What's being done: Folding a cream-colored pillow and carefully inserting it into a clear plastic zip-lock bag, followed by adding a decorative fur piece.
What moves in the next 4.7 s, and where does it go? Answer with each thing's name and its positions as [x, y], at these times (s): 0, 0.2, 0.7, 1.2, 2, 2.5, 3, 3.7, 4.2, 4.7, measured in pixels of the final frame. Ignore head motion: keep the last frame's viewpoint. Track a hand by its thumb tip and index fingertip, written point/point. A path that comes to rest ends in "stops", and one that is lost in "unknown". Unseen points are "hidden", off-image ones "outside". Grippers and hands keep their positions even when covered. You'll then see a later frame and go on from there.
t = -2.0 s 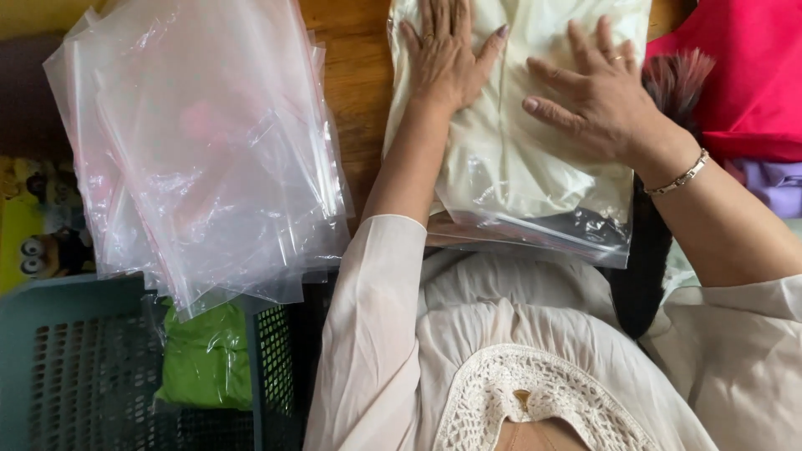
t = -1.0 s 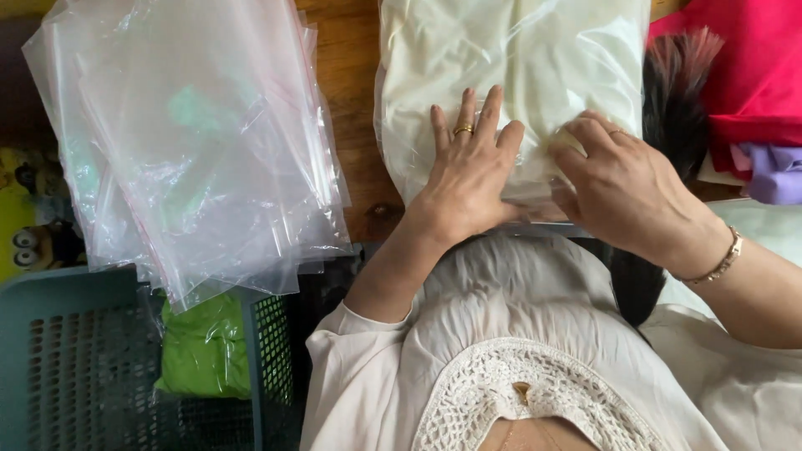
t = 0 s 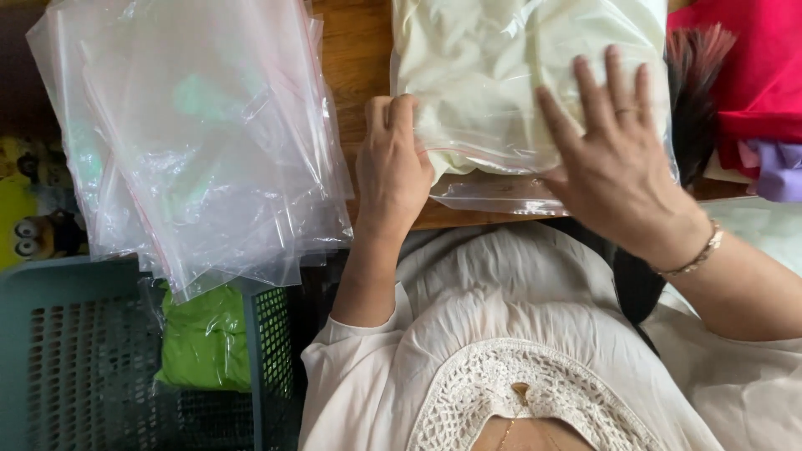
cream pillow in clear zip-lock bag: [531, 73] [532, 76] [543, 68] [527, 76] [529, 71] [523, 66] [522, 65] [534, 54] [539, 31] [518, 92]
left hand: [408, 145]/[416, 108] [423, 151]/[421, 111] [458, 172]/[454, 169] [475, 55]/[455, 12] [534, 153]/[505, 74] [532, 159]/[504, 78] [532, 155]/[508, 84] [461, 10]/[398, 15] outside [359, 109]/[423, 76]
right hand: [538, 183]/[540, 84] [461, 179]/[449, 96] [475, 61]/[473, 55] [440, 121]/[435, 77] [563, 127]/[580, 57] [541, 138]/[551, 75] [543, 134]/[551, 72] outside/[645, 19] [733, 9]/outside [751, 46]/[707, 45]

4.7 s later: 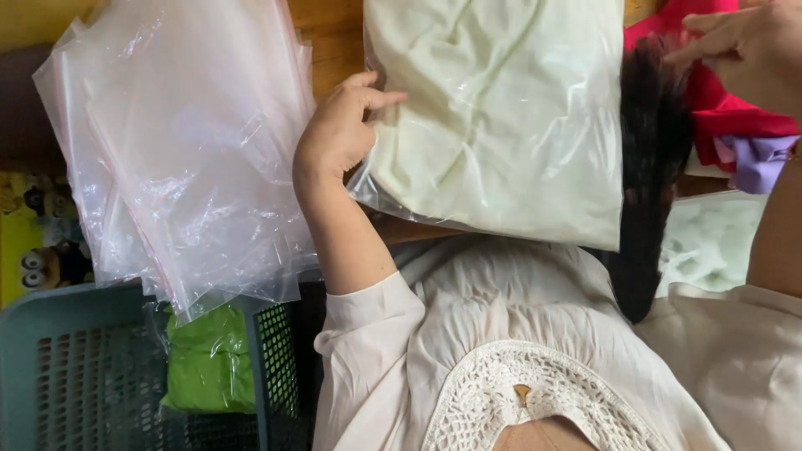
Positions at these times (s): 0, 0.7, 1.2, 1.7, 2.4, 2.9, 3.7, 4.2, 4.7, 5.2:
cream pillow in clear zip-lock bag: [495, 106] [486, 99] [493, 100] [495, 105] [486, 101] [493, 109] [494, 109] [490, 107] [481, 118] [475, 117]
dark feather duster with reddish tip: [649, 169] [649, 169] [649, 169] [649, 169] [649, 169] [649, 169] [662, 180] [595, 138] [488, 71] [588, 24]
left hand: [345, 131]/[405, 97] [467, 104]/[434, 60] [479, 137]/[440, 106] outside [472, 41]/outside [481, 51]/[467, 8] [569, 141]/[532, 75] [562, 164]/[526, 97] [532, 163]/[495, 106] [541, 163]/[490, 91]
right hand: [713, 51]/[672, 53] [487, 135]/[501, 63] [532, 87]/[529, 75] [479, 37]/outside [483, 50]/outside [491, 85]/[514, 22] [639, 106]/[667, 116] unknown

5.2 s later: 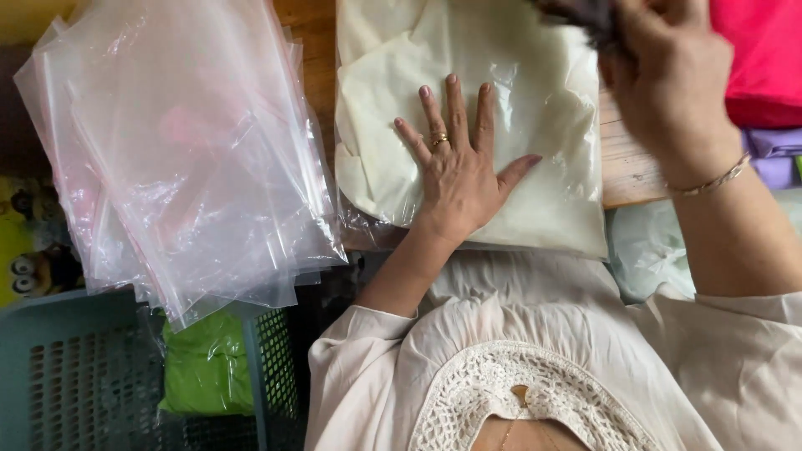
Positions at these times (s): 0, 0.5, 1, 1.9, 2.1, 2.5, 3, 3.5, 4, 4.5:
cream pillow in clear zip-lock bag: [470, 113] [470, 104] [472, 102] [472, 118] [473, 113] [472, 114] [490, 104] [472, 78] [485, 64] [484, 63]
dark feather duster with reddish tip: [586, 15] [562, 12] [487, 20] [564, 11] [420, 107] [632, 23] [519, 35] [600, 37] [684, 40] [641, 30]
left hand: [538, 159]/[486, 86] [537, 171]/[467, 93] [513, 198]/[435, 113] [512, 158]/[459, 88] [501, 147]/[470, 100] [459, 138]/[436, 115] [474, 161]/[433, 156] [535, 153]/[512, 109] [513, 142]/[475, 91] [513, 141]/[477, 91]
right hand: [600, 50]/[605, 32] [621, 73]/[597, 39] [575, 99]/[557, 82] [613, 44]/[599, 31] [552, 145]/[521, 112] [645, 64]/[658, 67] [596, 84]/[594, 52] unknown

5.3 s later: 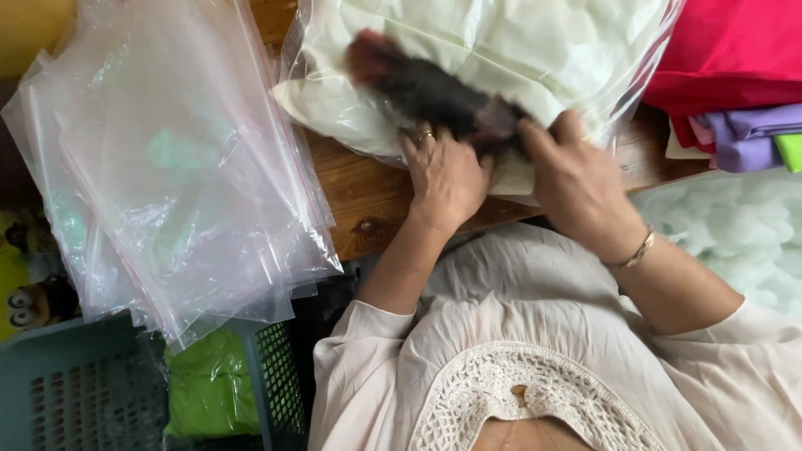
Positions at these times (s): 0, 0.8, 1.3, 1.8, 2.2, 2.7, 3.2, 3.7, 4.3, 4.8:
cream pillow in clear zip-lock bag: [474, 63] [465, 82] [442, 90] [499, 113] [502, 107] [519, 102] [498, 101] [471, 96] [480, 109] [461, 104]
dark feather duster with reddish tip: [445, 98] [611, 18] [579, 49] [621, 18] [629, 153] [627, 134] [525, 115] [577, 78] [600, 105] [544, 48]
left hand: [493, 141]/[473, 98] [541, 151]/[506, 113] [408, 131]/[371, 92] [533, 214]/[515, 121] [508, 141]/[496, 148] [528, 88]/[531, 93] [568, 141]/[561, 132] [591, 222]/[566, 179] [571, 46]/outside [562, 77]/[555, 19]
right hand: [554, 156]/[535, 123] [639, 30]/[663, 40] [576, 110]/[615, 73] [623, 34]/[640, 6] [751, 173]/[758, 138] [731, 222]/[715, 184] [622, 220]/[609, 176] [610, 189]/[626, 128] [677, 201]/[656, 169] [600, 119]/[599, 129]

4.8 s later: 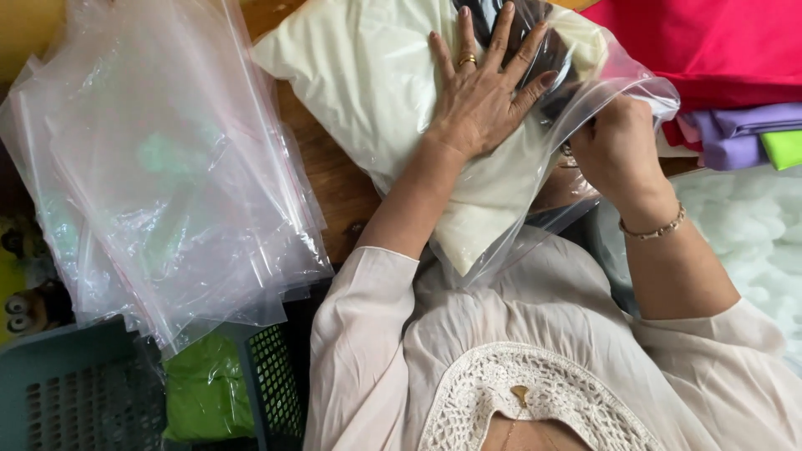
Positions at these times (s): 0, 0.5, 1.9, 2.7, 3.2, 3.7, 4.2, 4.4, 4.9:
cream pillow in clear zip-lock bag: [451, 106] [452, 106] [429, 87] [473, 106] [470, 105] [464, 93] [446, 98] [447, 101] [458, 102]
dark feather duster with reddish tip: [533, 50] [547, 78] [469, 22] [592, 120] [654, 92] [733, 58] [441, 101] [624, 43] [534, 31]
left hand: [550, 79]/[543, 21] [527, 57]/outside [539, 80]/[523, 32] [512, 58]/[500, 6] [492, 54]/[449, 10] [507, 178]/[544, 110] [470, 133]/[429, 113] [479, 129]/[430, 72] [500, 148]/[467, 82]
right hand: [590, 120]/[588, 130] [618, 154]/[613, 133] [537, 78]/[523, 84] [711, 207]/[686, 173] unknown

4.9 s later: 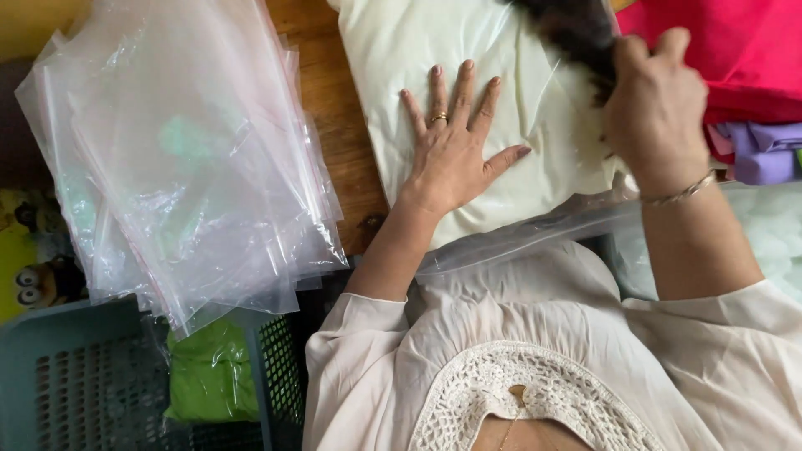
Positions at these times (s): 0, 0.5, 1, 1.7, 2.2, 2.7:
cream pillow in clear zip-lock bag: [486, 100] [497, 100] [482, 100] [479, 97] [477, 105] [498, 135]
dark feather duster with reddish tip: [574, 31] [464, 69] [560, 31] [618, 41] stops
left hand: [526, 149]/[496, 81] [525, 147]/[493, 92] [520, 150]/[483, 78] [465, 157]/[408, 61] [473, 164]/[395, 96] [396, 128]/[384, 110]
right hand: [632, 90]/[628, 67] [590, 132]/[571, 105] [642, 113]/[635, 61] [564, 132]/[602, 91] [580, 120]/[636, 129] [631, 70]/[626, 66]

